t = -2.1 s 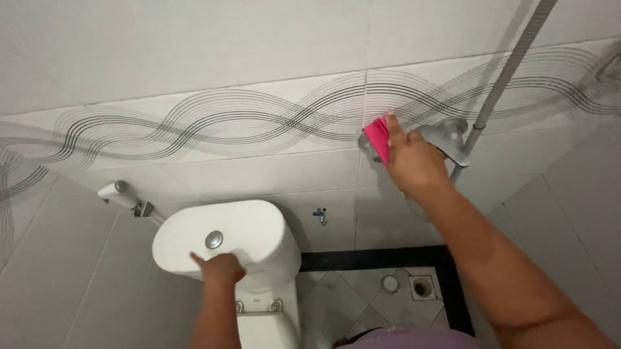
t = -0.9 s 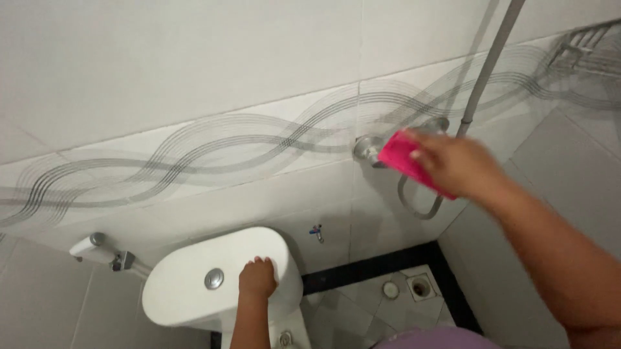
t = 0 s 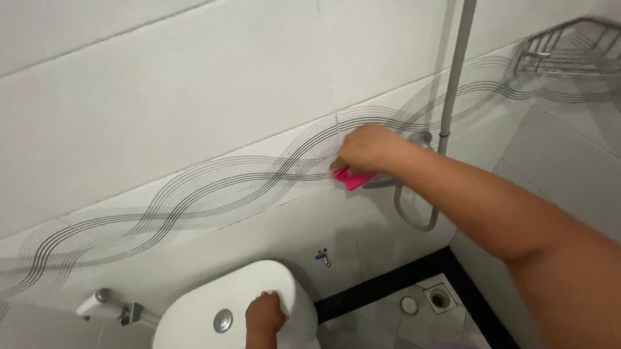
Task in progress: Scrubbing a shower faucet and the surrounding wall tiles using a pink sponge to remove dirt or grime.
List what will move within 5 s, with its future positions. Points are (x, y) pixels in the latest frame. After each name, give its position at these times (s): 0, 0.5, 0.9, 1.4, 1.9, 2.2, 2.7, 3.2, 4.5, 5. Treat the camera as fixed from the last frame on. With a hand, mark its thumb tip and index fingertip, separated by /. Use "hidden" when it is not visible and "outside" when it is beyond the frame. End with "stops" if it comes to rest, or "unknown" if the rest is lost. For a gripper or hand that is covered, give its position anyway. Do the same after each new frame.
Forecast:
pink scrub brush: (353, 177) (341, 195) (351, 170) (351, 159) (361, 162) (378, 175) (408, 229) (484, 147) (452, 149) (450, 150)
right hand: (348, 172)/(335, 175) (325, 199)/(333, 188) (347, 165)/(336, 167) (355, 150)/(336, 141) (371, 161)/(366, 139) (389, 181)/(383, 159) (423, 232)/(413, 209) (496, 138)/(500, 122) (453, 141)/(453, 120) (450, 142)/(447, 122)

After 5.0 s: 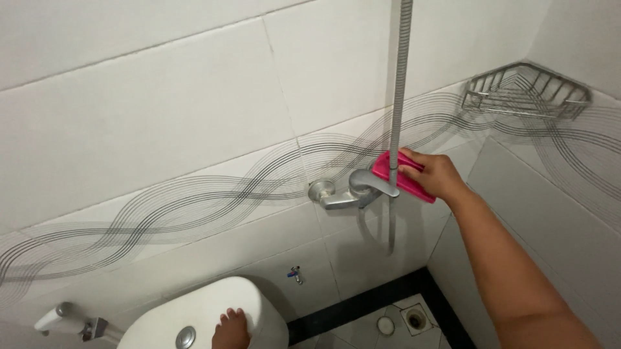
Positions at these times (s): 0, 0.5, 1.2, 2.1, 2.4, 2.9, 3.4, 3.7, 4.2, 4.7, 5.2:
pink scrub brush: (403, 175) (438, 164) (318, 192) (325, 192) (343, 208) (355, 222) (346, 222) (341, 218) (349, 218) (407, 220) (407, 190)
left hand: (245, 331)/(239, 311) (240, 328)/(238, 309) (238, 333)/(238, 309) (249, 339)/(239, 308) (247, 340)/(238, 313) (244, 336)/(239, 318) (248, 342)/(240, 325) (248, 340)/(239, 316) (249, 340)/(239, 311) (247, 339)/(239, 315) (247, 341)/(240, 319)
right hand: (402, 169)/(401, 149) (448, 163)/(458, 142) (331, 203)/(320, 181) (337, 204)/(335, 183) (353, 228)/(344, 203) (364, 228)/(341, 231) (355, 229)/(331, 236) (346, 231)/(328, 230) (357, 231)/(341, 229) (412, 221)/(407, 228) (417, 190)/(409, 195)

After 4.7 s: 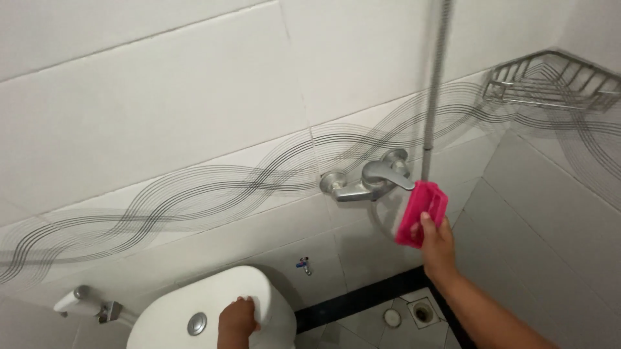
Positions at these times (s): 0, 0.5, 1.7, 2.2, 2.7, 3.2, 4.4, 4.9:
pink scrub brush: (421, 213) (421, 182) (419, 188) (405, 200) (404, 200) (421, 186) (358, 218) (362, 216)
right hand: (426, 214)/(421, 221) (432, 183)/(423, 188) (434, 189)/(419, 198) (422, 202)/(409, 207) (421, 200)/(410, 205) (436, 186)/(422, 192) (345, 239)/(357, 230) (348, 242)/(366, 232)

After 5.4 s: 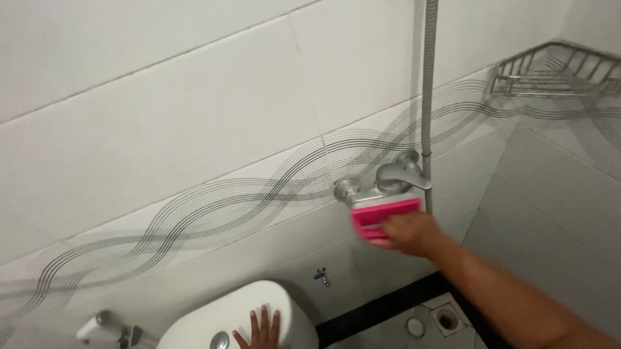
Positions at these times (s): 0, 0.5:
left hand: (274, 324)/(276, 309) (297, 327)/(306, 310)

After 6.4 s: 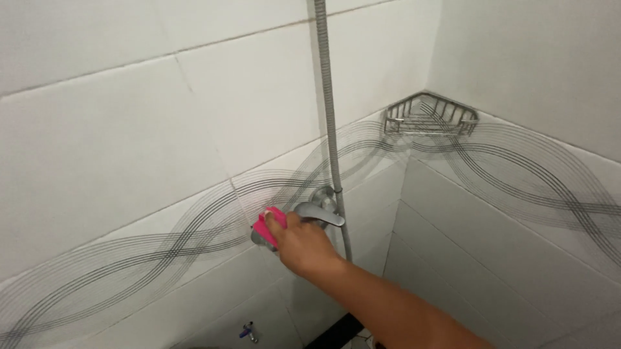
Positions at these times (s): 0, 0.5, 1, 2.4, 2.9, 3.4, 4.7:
pink scrub brush: (269, 226) (274, 224) (286, 241) (244, 238) (261, 228) (257, 227) (264, 211)
right hand: (285, 241)/(271, 218) (290, 243)/(275, 213) (300, 251)/(290, 229) (269, 230)/(237, 235) (255, 259)/(253, 257) (255, 245)/(253, 245) (261, 237)/(251, 234)

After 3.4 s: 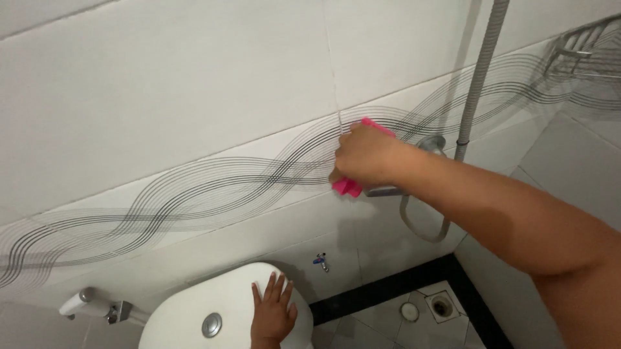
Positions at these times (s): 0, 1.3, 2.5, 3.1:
pink scrub brush: (357, 165) (371, 149) (429, 231) (462, 191)
right hand: (353, 182)/(350, 182) (364, 176)/(352, 171) (441, 218)/(440, 193) (476, 179)/(479, 151)

